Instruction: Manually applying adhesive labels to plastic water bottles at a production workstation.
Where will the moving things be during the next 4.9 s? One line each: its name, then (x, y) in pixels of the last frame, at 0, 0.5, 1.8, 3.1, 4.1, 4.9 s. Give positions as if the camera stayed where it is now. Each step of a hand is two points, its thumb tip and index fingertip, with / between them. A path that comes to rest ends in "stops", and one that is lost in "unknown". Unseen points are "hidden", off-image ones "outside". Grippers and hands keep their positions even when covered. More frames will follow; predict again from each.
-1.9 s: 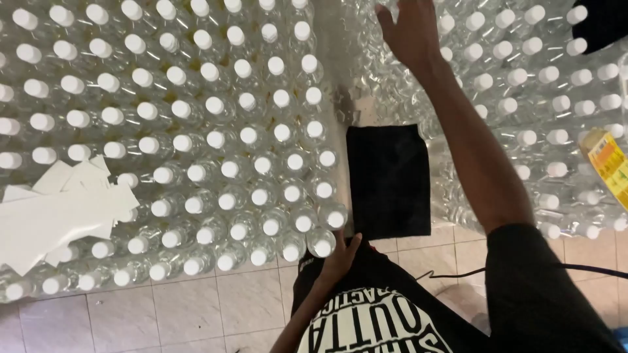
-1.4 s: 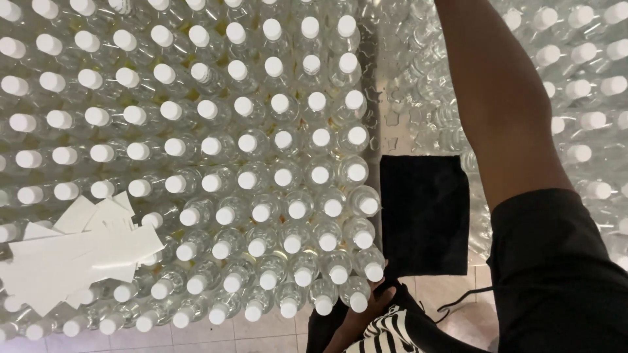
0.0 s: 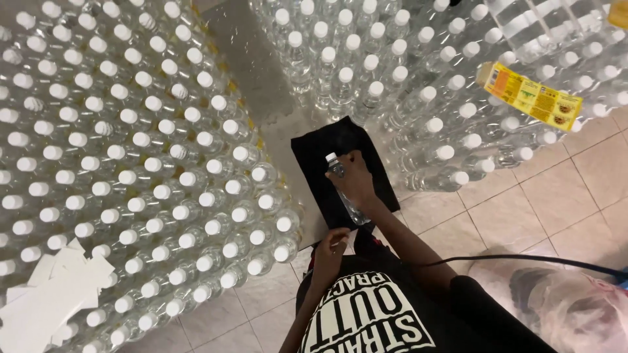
yellow adhesive label: (533, 96) (517, 95) (393, 177) (399, 196) (377, 211) (374, 156)
white label backing strip: hidden hidden (405, 182) (413, 208) (369, 215) (92, 263)
left hand: (345, 239)/(349, 230) (356, 220)/(357, 212) (392, 186)/(384, 174) (410, 192)/(403, 171) (360, 211)/(369, 202) (39, 309)/(37, 285)
right hand: (327, 174)/(337, 163) (509, 103)/(508, 77) (408, 193)/(416, 175) (419, 198)/(419, 186) (376, 220)/(377, 211) (393, 181)/(396, 172)

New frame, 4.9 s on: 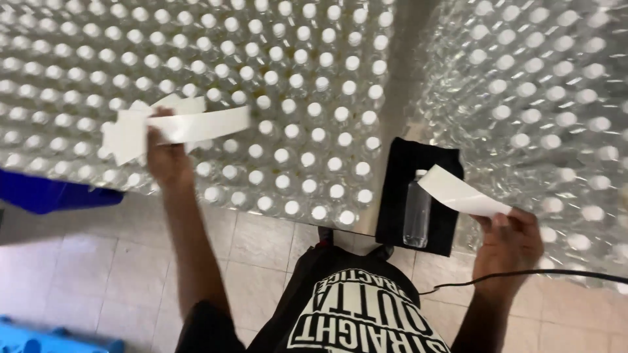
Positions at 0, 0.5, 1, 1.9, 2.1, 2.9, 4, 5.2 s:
clear water bottle with white cap: (417, 210) (417, 210) (417, 210) (417, 210) (417, 210) (417, 210) (417, 210) (447, 218)
yellow adhesive label: (463, 194) (464, 187) (426, 213) (433, 223) (429, 229) (421, 231) (418, 231) (473, 239)
white label backing strip: (198, 126) (166, 136) stops
right hand: (496, 218)/(505, 213) (490, 209)/(484, 200) (460, 255)/(448, 255) (455, 252)/(447, 238) (450, 236)/(441, 237) (435, 235)/(434, 234) (426, 236)/(429, 234) (449, 258)/(477, 234)

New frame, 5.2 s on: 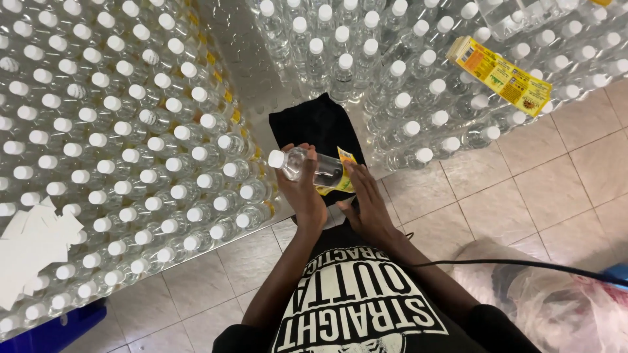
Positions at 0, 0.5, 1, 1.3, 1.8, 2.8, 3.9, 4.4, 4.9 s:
clear water bottle with white cap: (314, 169) (320, 175) (327, 179) (361, 183) (401, 172) (387, 211) (385, 169) (294, 64) outside
yellow adhesive label: (343, 175) (350, 187) (350, 195) (319, 180) (360, 150) (354, 196) (364, 179) (289, 98) outside
left hand: (312, 150)/(291, 145) (327, 161)/(305, 149) (351, 178)/(316, 139) (387, 200)/(345, 136) (369, 188)/(357, 161) (364, 209)/(356, 177) (334, 188)/(314, 168) (327, 197)/(311, 173) (331, 205)/(315, 177)
right hand: (336, 202)/(346, 167) (332, 194)/(341, 150) (355, 199)/(353, 167) (354, 201)/(366, 161) (376, 179)/(412, 149) (370, 232)/(371, 197) (379, 194)/(386, 138) (281, 81)/(278, 21) outside

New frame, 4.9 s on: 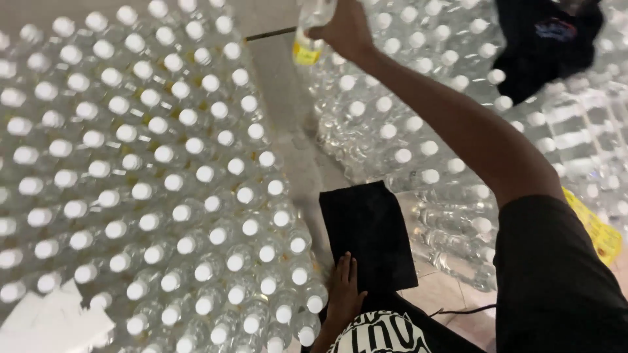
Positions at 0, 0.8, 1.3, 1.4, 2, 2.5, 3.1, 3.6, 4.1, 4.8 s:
clear water bottle with white cap: (312, 27) (278, 31) (259, 34) (263, 27) stops
yellow adhesive label: (306, 53) (277, 47) (259, 43) (265, 43) stops
clear water bottle with white cap: hidden hidden hidden hidden (352, 145) (372, 177) (391, 259) (388, 261) (378, 257) (397, 271)
yellow adhesive label: (593, 227) (593, 227) (593, 227) (593, 227) (593, 227) (593, 227) (593, 227) (593, 227) (579, 223) (584, 218)
left hand: (367, 293)/(353, 260) (370, 307)/(357, 268) (368, 305)/(355, 267) (368, 304)/(354, 266) (366, 296)/(352, 263) (364, 291)/(353, 259) (388, 276)/(363, 246) (381, 264)/(362, 252) (373, 261)/(352, 250) (398, 309)/(392, 289)

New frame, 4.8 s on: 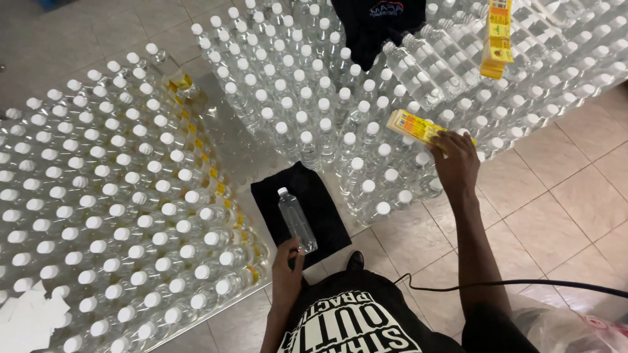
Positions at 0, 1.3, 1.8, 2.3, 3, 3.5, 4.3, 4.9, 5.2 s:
yellow adhesive label: (436, 132) (320, 224) (332, 227) (334, 216) (333, 246) (335, 225) (325, 211) (322, 202) (305, 200)
white label backing strip: hidden (316, 223) (330, 228) (330, 218) (332, 248) (332, 226) (258, 222) (19, 333) (19, 333)
left hand: (301, 249)/(298, 237) (297, 223)/(299, 216) (307, 225)/(309, 218) (305, 224)/(307, 222) (321, 229)/(321, 217) (327, 248)/(325, 215) (217, 228)/(228, 213) unknown
right hand: (432, 143)/(433, 135) (325, 227)/(328, 208) (312, 231)/(314, 214) (346, 211)/(344, 212) (341, 235)/(338, 231) (338, 231)/(336, 225) (349, 220)/(347, 218) (333, 202)/(328, 197) (321, 208)/(313, 199)

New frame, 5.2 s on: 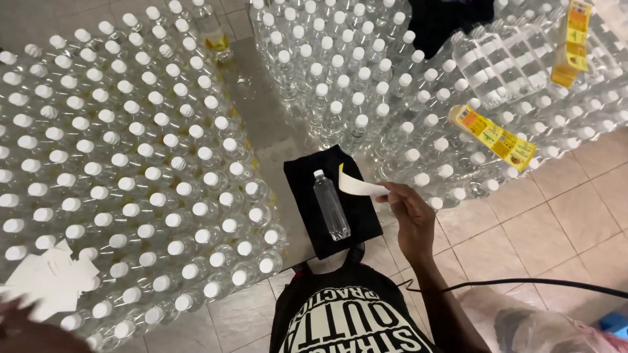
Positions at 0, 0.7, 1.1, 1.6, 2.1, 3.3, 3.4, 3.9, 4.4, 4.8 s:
clear water bottle with white cap: (331, 206) (331, 206) (331, 206) (331, 206) (331, 206) (331, 206) (331, 206) (333, 204) (341, 198) (326, 212)
yellow adhesive label: (361, 185) (342, 220) (353, 213) (349, 218) (343, 219) (338, 224) (338, 223) (338, 219) (357, 223) (354, 215)
left hand: (42, 294)/(47, 281) (331, 216)/(329, 208) (345, 213)/(339, 214) (338, 223)/(334, 224) (333, 223)/(326, 227) (329, 224)/(325, 229) (330, 224)/(326, 230) (333, 224)/(326, 226) (322, 221)/(307, 205) (332, 199)/(313, 193)
right hand: (393, 197)/(384, 186) (403, 223)/(397, 212) (372, 229)/(365, 217) (366, 221)/(365, 225) (353, 221)/(355, 222) (351, 223)/(351, 222) (351, 224)/(351, 222) (341, 227)/(350, 215) (358, 238)/(365, 214) (364, 229)/(382, 198)

